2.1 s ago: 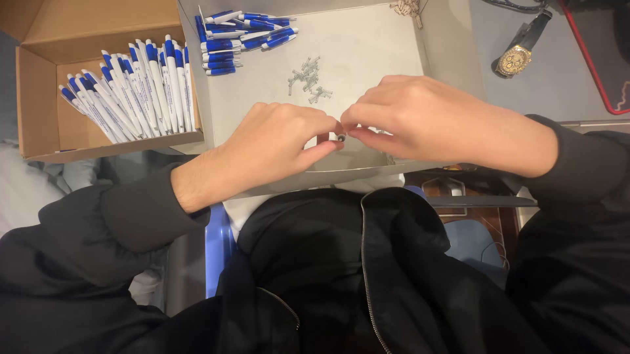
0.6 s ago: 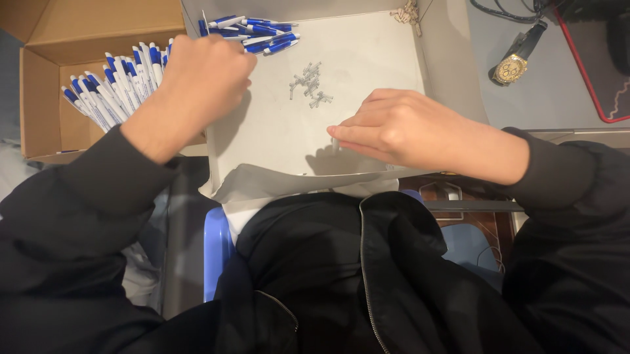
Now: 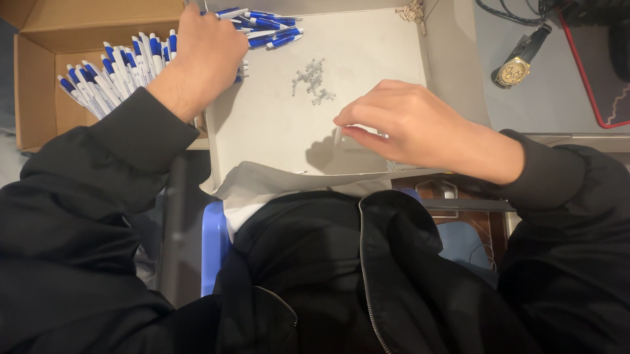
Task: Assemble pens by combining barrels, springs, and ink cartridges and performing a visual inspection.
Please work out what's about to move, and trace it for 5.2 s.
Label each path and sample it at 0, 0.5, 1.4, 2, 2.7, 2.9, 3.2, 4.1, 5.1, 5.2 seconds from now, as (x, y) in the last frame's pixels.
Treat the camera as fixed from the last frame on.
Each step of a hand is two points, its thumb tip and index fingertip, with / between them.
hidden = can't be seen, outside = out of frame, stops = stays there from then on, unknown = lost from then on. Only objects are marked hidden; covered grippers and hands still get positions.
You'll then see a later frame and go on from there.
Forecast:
white pen barrel: (338, 136) (358, 136) hidden hidden hidden hidden hidden (375, 196) stops
blue pen top with white clicker and clip: hidden hidden hidden (296, 108) (341, 165) (341, 167) (340, 179) (340, 194) (340, 203) (340, 203)
left hand: (216, 57)/(221, 65) (214, 73)/(223, 88) (230, 76)/(225, 86) (283, 106)/(288, 106) (335, 166)/(346, 159) (335, 170)/(346, 161) (334, 182)/(344, 171) (338, 196)/(339, 187) (354, 207)/(352, 196) (353, 206)/(352, 195)
right hand: (346, 129)/(344, 125) (361, 125)/(354, 122) (370, 118)/(358, 115) (405, 142)/(370, 130) (371, 167)/(359, 156) (360, 170)/(353, 156) (356, 185)/(349, 168) (362, 202)/(362, 192) (370, 204)/(366, 193) (372, 202)/(366, 190)

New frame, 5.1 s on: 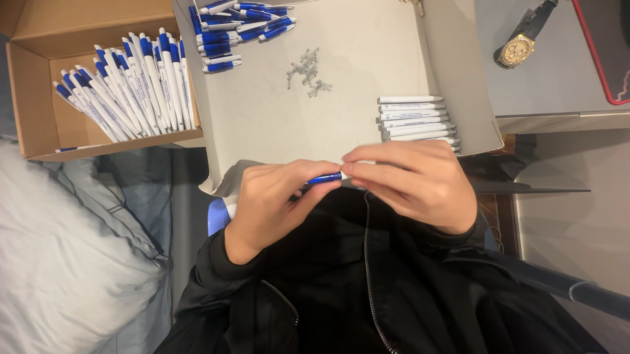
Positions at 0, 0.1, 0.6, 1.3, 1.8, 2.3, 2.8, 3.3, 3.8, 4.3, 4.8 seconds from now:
white pen barrel: (358, 170) (357, 173) (347, 178) (353, 163) (358, 168) (359, 172) (361, 173) (359, 175) (357, 176) (361, 178) (365, 181)
blue pen top with white clicker and clip: (324, 179) (324, 179) (332, 182) (286, 178) (293, 183) (293, 184) (294, 186) (294, 189) (295, 190) (299, 189) (303, 188)
left hand: (337, 182)/(335, 172) (337, 181)/(335, 171) (341, 185)/(345, 165) (306, 178)/(309, 162) (315, 186)/(318, 166) (318, 189)/(319, 161) (321, 187)/(323, 163) (321, 192)/(326, 165) (312, 186)/(330, 165) (318, 185)/(336, 170) (324, 190)/(342, 174)
right hand: (351, 178)/(347, 167) (353, 176)/(347, 165) (348, 176)/(352, 168) (394, 145)/(391, 142) (396, 155)/(393, 147) (397, 166)/(392, 158) (407, 168)/(402, 165) (408, 173)/(402, 166) (402, 173)/(397, 166) (410, 175)/(408, 179) (417, 177)/(420, 188)

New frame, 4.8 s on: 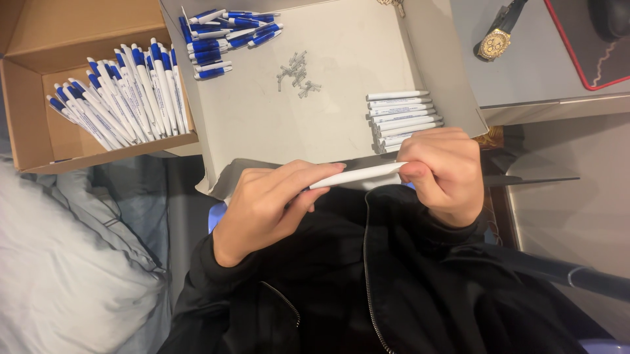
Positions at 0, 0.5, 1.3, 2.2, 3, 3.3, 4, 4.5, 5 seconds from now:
white pen barrel: (360, 174) (364, 167) (361, 168) (368, 175) (370, 172) (368, 173) (361, 166) (361, 165) (364, 161)
blue pen top with white clicker and clip: (300, 185) (303, 184) (301, 187) (308, 187) (310, 186) (308, 185) (296, 184) (301, 183) (307, 174)
left hand: (321, 186)/(337, 169) (327, 181)/(333, 167) (324, 185)/(331, 169) (331, 189)/(337, 168) (331, 187)/(338, 168) (330, 189)/(337, 170) (318, 177)/(330, 172) (324, 180)/(333, 173) (306, 176)/(334, 158)
right hand: (409, 165)/(414, 179) (409, 160)/(393, 163) (389, 161)/(379, 158) (402, 167)/(393, 174) (402, 164)/(394, 171) (402, 162)/(392, 170) (377, 163)/(373, 158) (377, 159)/(370, 155) (383, 156)/(377, 151)

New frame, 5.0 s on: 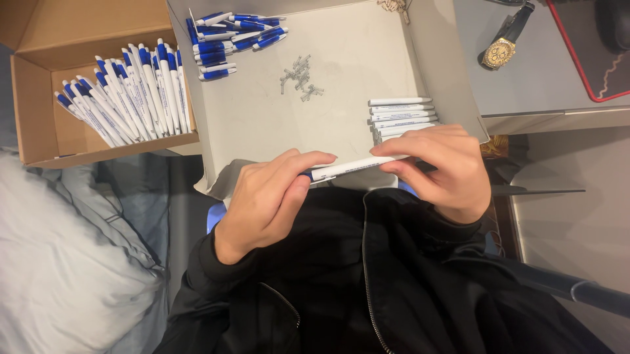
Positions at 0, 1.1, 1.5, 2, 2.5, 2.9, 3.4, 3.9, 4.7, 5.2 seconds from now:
white pen barrel: (360, 164) (365, 160) (363, 160) (347, 150) (348, 155) (352, 156) (353, 156) (354, 158) (356, 163) (359, 160)
blue pen top with white clicker and clip: (304, 175) (298, 174) (297, 173) (277, 167) (279, 170) (282, 171) (283, 173) (286, 176) (289, 178) (292, 181)
left hand: (303, 177)/(331, 160) (314, 178)/(316, 161) (313, 177)/(315, 163) (298, 166)/(297, 155) (298, 171)/(299, 158) (303, 174)/(302, 158) (305, 175)/(304, 158) (308, 179)/(306, 161) (313, 180)/(312, 162) (315, 185)/(311, 162)
right hand: (380, 159)/(374, 154) (384, 156)/(378, 153) (386, 152)/(385, 167) (377, 159)/(383, 127) (386, 144)/(381, 143) (385, 143)/(381, 140) (385, 144)/(381, 140) (390, 145)/(386, 149) (407, 146)/(410, 176) (402, 142)/(400, 160)

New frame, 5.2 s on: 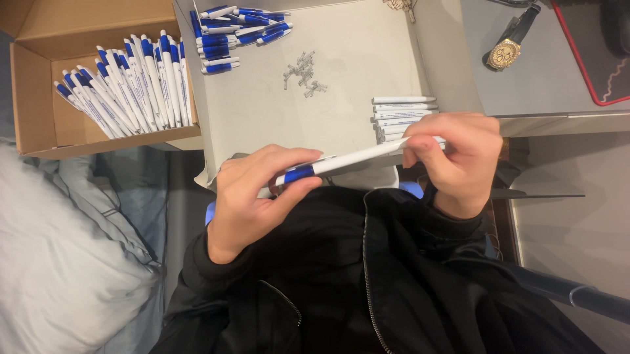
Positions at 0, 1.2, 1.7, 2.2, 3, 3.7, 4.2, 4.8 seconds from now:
white pen barrel: (366, 154) (371, 140) (365, 139) (365, 142) (362, 146) (364, 155) (366, 158) (372, 152)
blue pen top with white clicker and clip: (297, 174) (301, 157) (294, 154) (294, 154) (292, 156) (297, 162) (304, 161) (302, 158)
left hand: (320, 178)/(318, 155) (303, 163)/(297, 139) (297, 158)/(293, 137) (296, 157)/(290, 136) (296, 157)/(296, 146) (300, 159)/(308, 157) (298, 159)/(310, 163) (308, 171)/(308, 149)
right hand: (410, 136)/(407, 155) (407, 128)/(408, 124) (396, 127)/(394, 127) (398, 133)/(395, 128) (399, 143)/(388, 143) (411, 145)/(413, 175) (415, 139)/(423, 180) (424, 142)/(418, 169)

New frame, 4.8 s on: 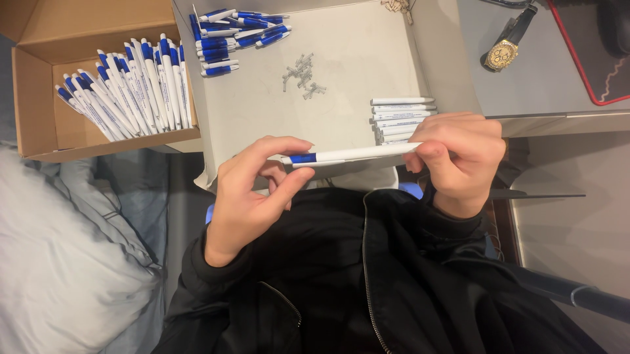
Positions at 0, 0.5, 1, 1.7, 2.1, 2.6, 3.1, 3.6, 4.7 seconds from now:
white pen barrel: (370, 152) (368, 153) (368, 155) (367, 156) (367, 156) (367, 155) (368, 154) (364, 151) (129, 128)
blue pen top with white clicker and clip: (301, 158) (301, 162) (303, 162) (302, 162) (303, 161) (302, 162) (300, 160) (293, 158) (34, 113)
left hand: (307, 172)/(306, 150) (288, 157)/(304, 149) (290, 160)/(300, 146) (289, 160)/(297, 148) (289, 161)/(295, 147) (293, 162)/(295, 147) (294, 163)/(294, 147) (296, 164)/(288, 145) (35, 119)/outside
right hand: (421, 141)/(417, 169) (419, 146)/(406, 161) (418, 148)/(406, 160) (418, 149)/(413, 170) (417, 150)/(418, 174) (418, 147)/(423, 173) (416, 145)/(422, 172) (402, 139)/(415, 168) (403, 128)/(394, 134)

